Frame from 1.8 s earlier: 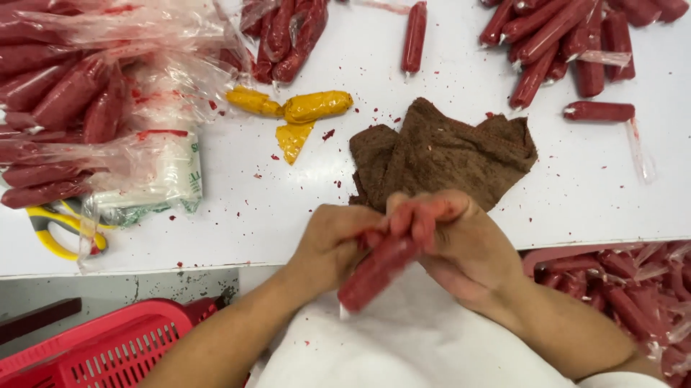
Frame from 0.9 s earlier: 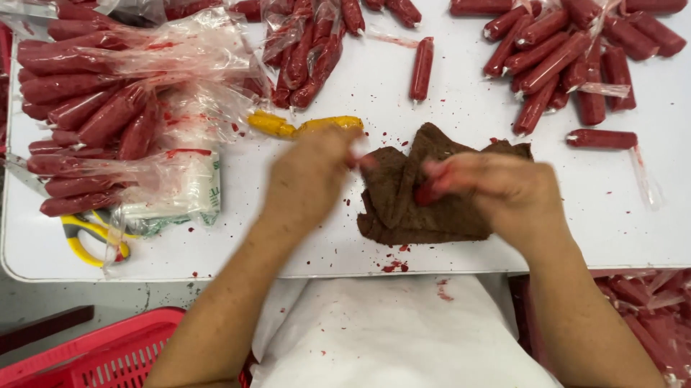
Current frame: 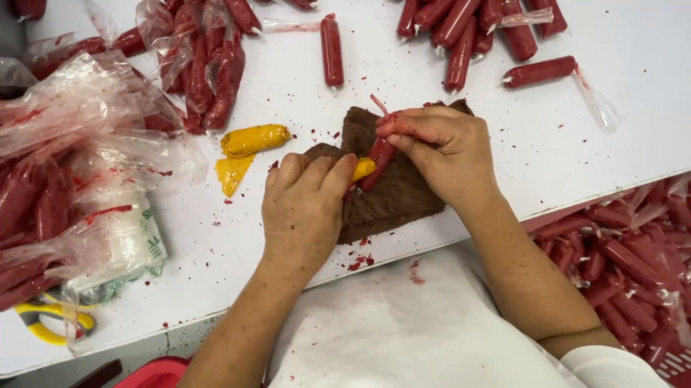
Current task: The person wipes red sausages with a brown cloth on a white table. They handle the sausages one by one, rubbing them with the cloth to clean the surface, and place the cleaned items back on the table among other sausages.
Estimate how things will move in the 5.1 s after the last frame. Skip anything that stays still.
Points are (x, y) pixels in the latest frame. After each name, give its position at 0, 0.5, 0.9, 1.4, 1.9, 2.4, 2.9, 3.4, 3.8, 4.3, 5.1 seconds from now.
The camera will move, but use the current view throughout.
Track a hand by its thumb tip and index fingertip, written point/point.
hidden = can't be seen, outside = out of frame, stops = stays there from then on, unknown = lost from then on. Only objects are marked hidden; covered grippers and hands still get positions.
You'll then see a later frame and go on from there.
red sausage in plastic casing: (378, 160) (379, 154) (381, 157) (395, 154) (373, 179) (361, 205) (379, 174) (411, 145) (435, 25) (357, 40) (357, 40)
yellow tape-wrapped tool: (358, 169) (367, 180) (360, 180) (327, 211) (193, 153) stops
red sausage in plastic casing: outside outside outside outside outside outside outside outside outside (358, 177) (358, 187)
left hand: (351, 175)/(352, 157) (372, 187)/(365, 173) (377, 184)/(363, 162) (357, 216)/(327, 202) (332, 230)/(284, 155) (351, 208)/(339, 217) (367, 185)/(369, 170) (343, 62)/(355, 65) (274, 5)/outside (332, 162)/(301, 101) (312, 242)/(369, 253)
right hand: (383, 135)/(384, 126) (384, 134)/(385, 128) (388, 134)/(387, 126) (421, 119)/(414, 109) (380, 198)/(368, 193) (377, 227)/(345, 220) (357, 190)/(383, 153) (383, 115)/(383, 114) (402, 136)/(385, 124) (356, 119)/(340, 136) (346, 213)/(346, 212)

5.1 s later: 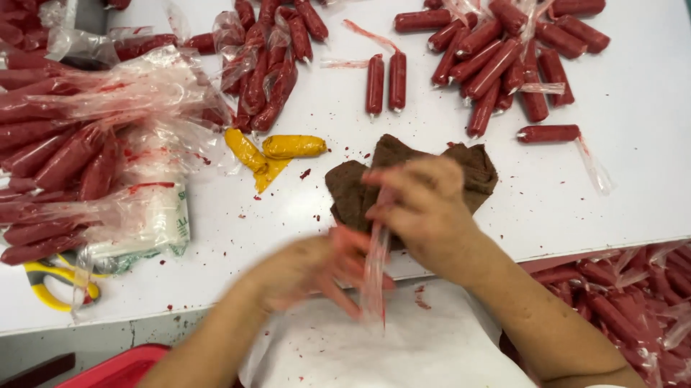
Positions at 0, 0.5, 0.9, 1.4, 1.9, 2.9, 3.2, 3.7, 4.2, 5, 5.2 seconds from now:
red sausage in plastic casing: (389, 194) (389, 304) (361, 167) (387, 222) (389, 205) (387, 219) (457, 88) (432, 94) stops
red sausage in plastic casing: (311, 19) (311, 19) (311, 19) (311, 19) (311, 19) (311, 19) (318, 9) (351, 127) (372, 163) (373, 205) (382, 193)
left hand: (343, 234)/(385, 257) (357, 257)/(378, 266) (394, 203)/(398, 218) (399, 260)/(393, 218) (407, 229)/(390, 199) (391, 184)/(389, 187) (341, 30)/outside (333, 157)/(325, 94) (387, 131)/(402, 126) (372, 110)/(371, 135) (267, 241)/(235, 132)
right hand: (374, 215)/(372, 215) (428, 286)/(423, 291) (390, 183)/(388, 185) (396, 216)/(390, 231) (400, 224)/(387, 214) (387, 200)/(381, 211) (482, 65)/outside (407, 109)/(380, 99) (381, 153)/(366, 158) (379, 197)/(374, 221) (370, 198)/(355, 206)

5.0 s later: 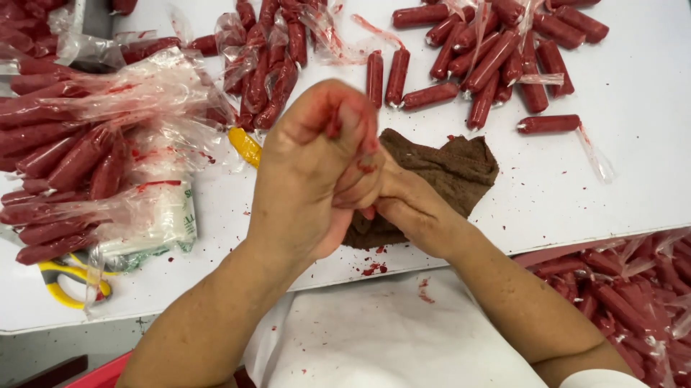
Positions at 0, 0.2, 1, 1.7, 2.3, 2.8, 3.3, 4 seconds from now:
red sausage in plastic casing: (367, 203) (377, 190) (370, 220) (335, 186) (385, 210) (391, 193) (400, 188) (418, 38)
left hand: (360, 111)/(362, 135) (264, 239)/(230, 136) (352, 300)/(355, 309) (374, 195)/(382, 215) (414, 263)/(387, 209) (411, 233)/(395, 204) (408, 205)/(426, 198) outside
right hand: (376, 196)/(371, 218) (367, 197)/(353, 205) (377, 265)/(362, 274) (382, 178)/(382, 179) (397, 209)/(390, 225) (391, 201)/(394, 194) (399, 201)/(392, 171) (471, 129)/(466, 85)

